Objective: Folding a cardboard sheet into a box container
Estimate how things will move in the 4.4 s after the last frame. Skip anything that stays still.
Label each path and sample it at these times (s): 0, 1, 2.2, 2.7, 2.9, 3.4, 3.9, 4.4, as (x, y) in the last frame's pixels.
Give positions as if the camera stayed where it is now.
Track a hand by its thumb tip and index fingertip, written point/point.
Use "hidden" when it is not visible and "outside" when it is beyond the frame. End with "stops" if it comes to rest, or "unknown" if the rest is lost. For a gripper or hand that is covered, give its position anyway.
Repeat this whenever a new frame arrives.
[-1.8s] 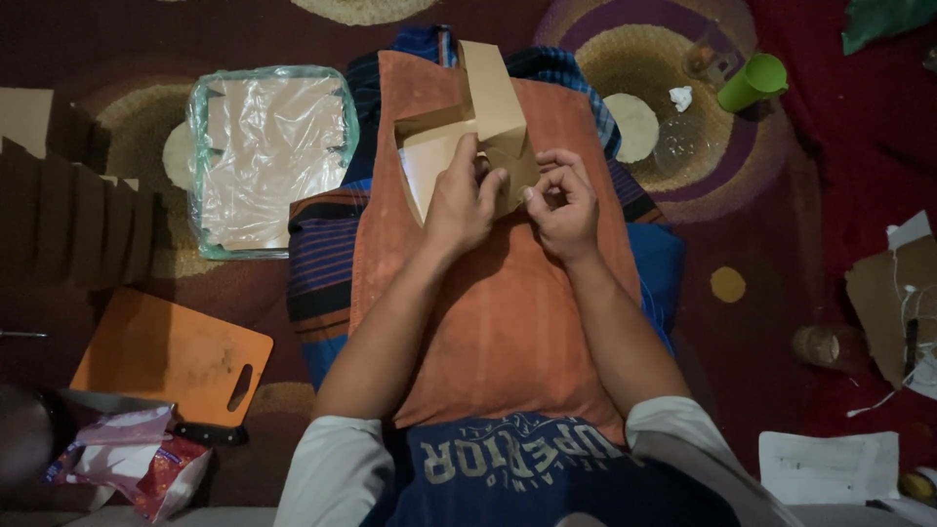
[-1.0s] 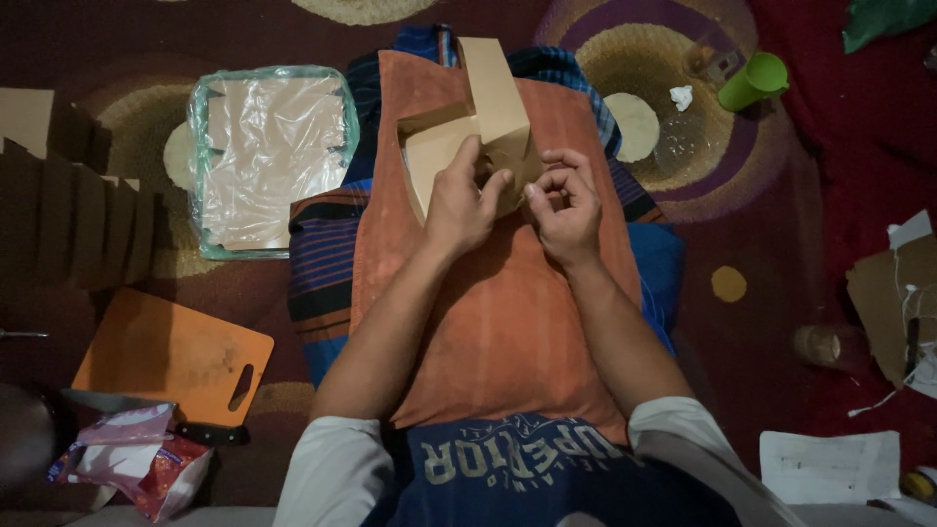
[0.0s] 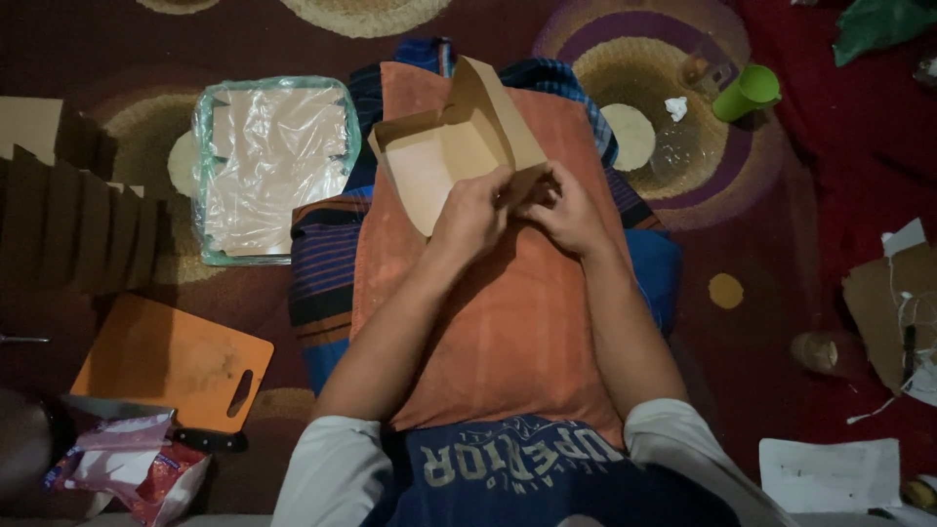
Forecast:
brown cardboard box: (461, 146) (484, 143) (554, 99) (557, 93) (561, 96) (560, 92) (556, 104) (541, 107)
left hand: (508, 206)/(511, 198) (539, 203)/(536, 179) (496, 175)/(465, 122) (486, 166)/(458, 123) (491, 175)/(469, 118) (488, 172)/(462, 121) (521, 187)/(496, 127) (519, 187)/(494, 131)
right hand: (516, 209)/(526, 180) (535, 174)/(562, 140) (564, 158)/(642, 120) (574, 159)/(650, 126) (575, 161)/(654, 131) (570, 167)/(648, 135) (541, 176)/(603, 143) (527, 180)/(571, 140)

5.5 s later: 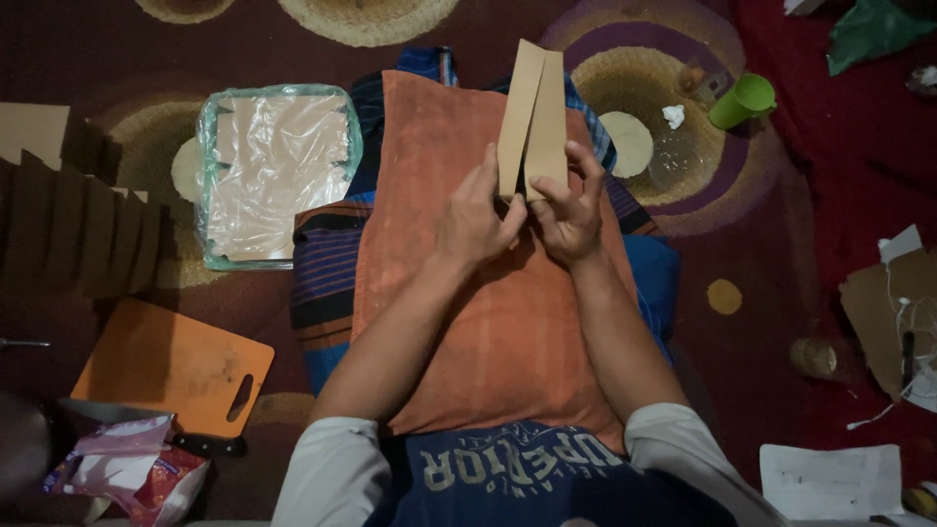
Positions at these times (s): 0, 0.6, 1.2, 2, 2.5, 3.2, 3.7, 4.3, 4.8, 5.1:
brown cardboard box: (533, 122) (529, 121) (520, 119) (520, 117) (519, 117) (534, 116) (525, 117) (522, 118) (514, 115) (506, 114)
left hand: (517, 198)/(496, 141) (513, 200)/(493, 145) (520, 200)/(492, 147) (532, 194)/(493, 149) (528, 195)/(491, 152) (519, 191)/(512, 149) (513, 192)/(505, 152) (506, 196)/(502, 160) (527, 186)/(509, 159) (522, 190)/(502, 171)
right hand: (532, 197)/(531, 177) (524, 191)/(519, 173) (538, 187)/(546, 144) (537, 210)/(555, 144) (539, 201)/(549, 149) (538, 187)/(538, 170) (537, 183)/(536, 167) (532, 177)/(526, 164) (541, 193)/(540, 155) (543, 205)/(538, 163)

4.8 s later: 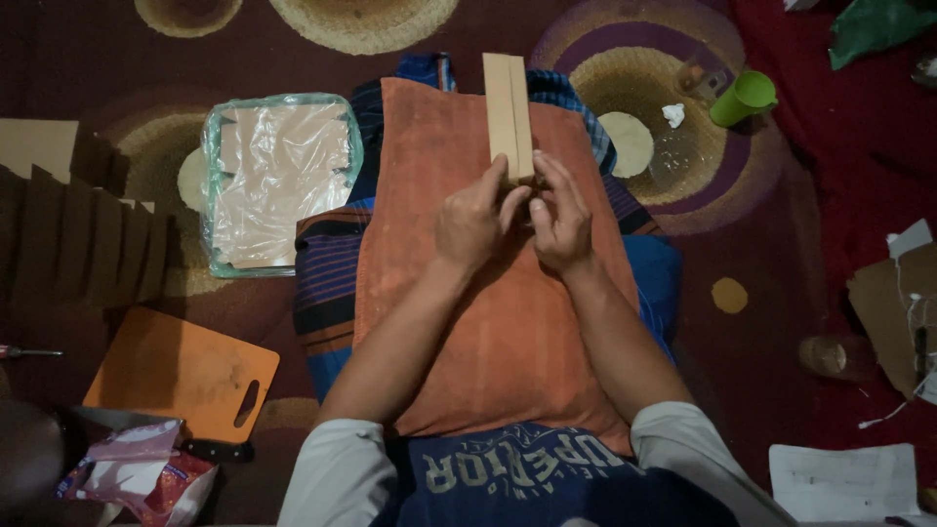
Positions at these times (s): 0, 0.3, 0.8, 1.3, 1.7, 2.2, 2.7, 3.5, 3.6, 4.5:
brown cardboard box: (508, 119) (500, 118) (545, 130) (532, 154) (540, 143) (528, 157) (529, 159) (524, 162) stops
left hand: (524, 188)/(505, 162) (519, 192)/(498, 174) (500, 192)/(483, 137) (483, 200)/(508, 168) (538, 208)/(528, 167) outside outside outside outside outside
right hand: (537, 196)/(535, 157) (539, 207)/(534, 165) (569, 176)/(582, 144) (614, 156)/(573, 144) (603, 163)/(585, 153) (590, 165)/(572, 144) stops

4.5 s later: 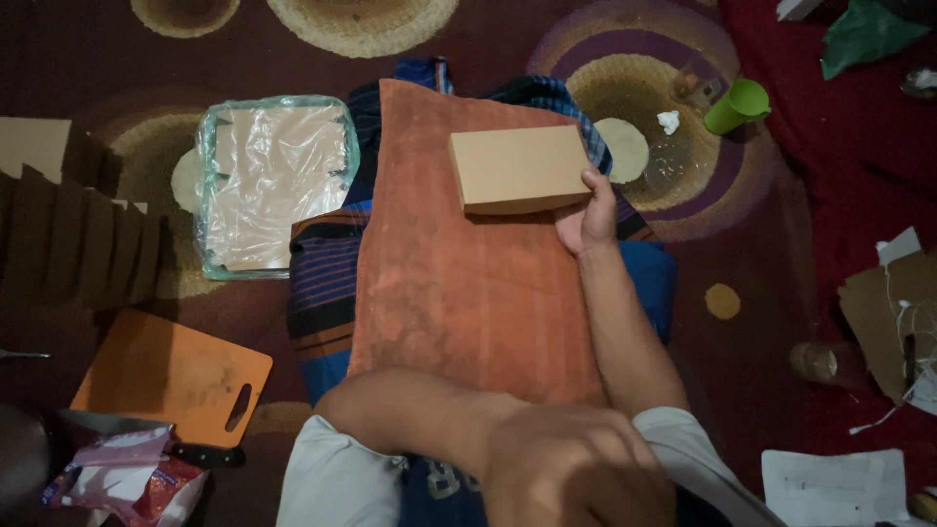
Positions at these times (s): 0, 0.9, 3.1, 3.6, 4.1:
brown cardboard box: (521, 170) (519, 169) (521, 185) (515, 180) (424, 181)
left hand: outside outside (478, 189)/(453, 160) (474, 183)/(447, 154) (365, 208)/(353, 181)

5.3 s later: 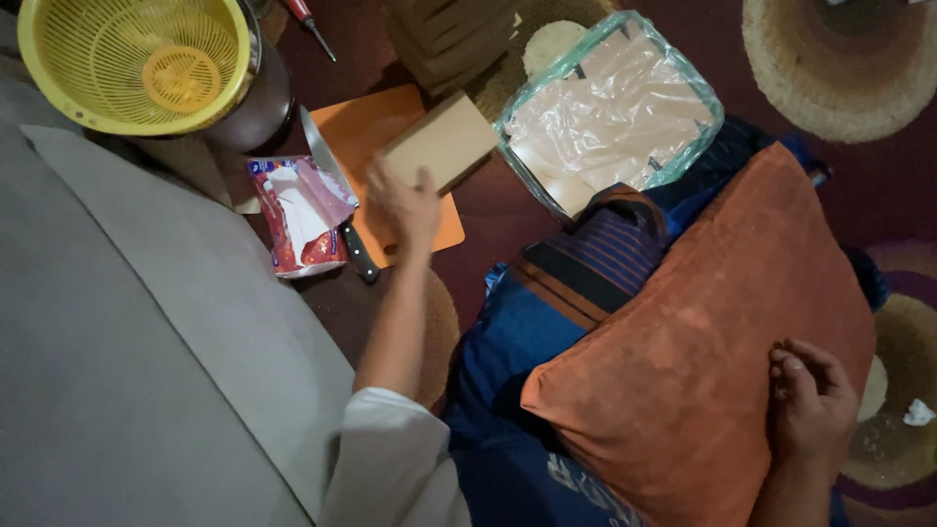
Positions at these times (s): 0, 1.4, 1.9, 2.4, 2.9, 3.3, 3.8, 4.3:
brown cardboard box: (436, 149) (452, 149) (467, 129) (496, 94) (500, 101) stops
left hand: (423, 166)/(372, 152) (520, 176)/(519, 167) (454, 175)/(426, 157) (487, 148)/(461, 129) (615, 156)/(612, 150) (667, 154)/(659, 139) (656, 141)/(649, 143) (650, 138)/(641, 138)
right hand: (792, 356)/(791, 346) (809, 365)/(809, 352) (805, 360)/(798, 350) (809, 360)/(808, 350) (810, 373)/(810, 362) (801, 384)/(803, 374) (797, 384)/(797, 371) (781, 378)/(779, 364)

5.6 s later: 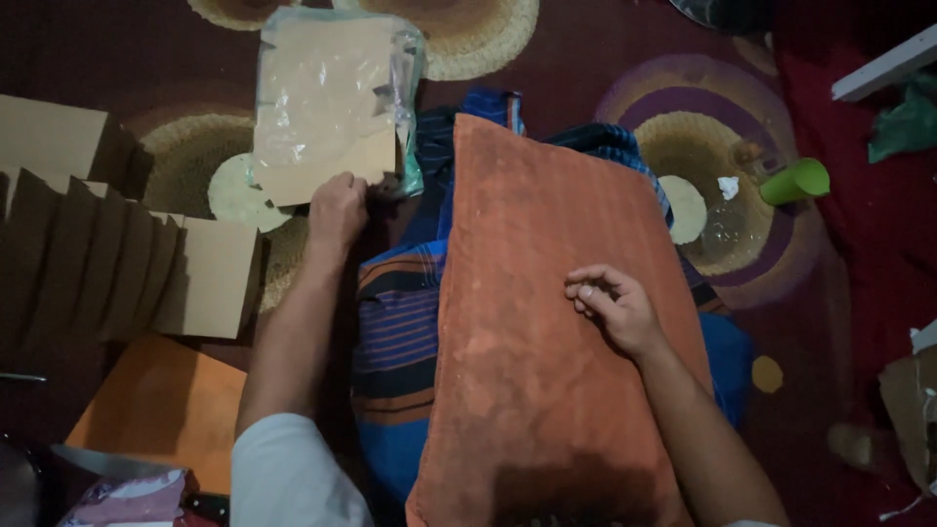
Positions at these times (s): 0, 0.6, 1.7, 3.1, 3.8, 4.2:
flat die-cut cardboard sheet: (328, 117) (324, 141) (623, 314) (622, 292) (622, 295) (628, 301)
plastic bag of cardboard sheets: (337, 97) (328, 97) (439, 158) stops
left hand: (357, 186)/(358, 192) (368, 212)/(373, 213) (663, 405)/(657, 371) (571, 371)/(580, 328) (570, 356)/(575, 327) (561, 361)/(564, 329)
right hand: (582, 289)/(572, 275) (583, 287)/(575, 274) (703, 336)/(681, 304) (688, 329)/(679, 303) (695, 343)/(691, 323) (705, 360)/(697, 329)

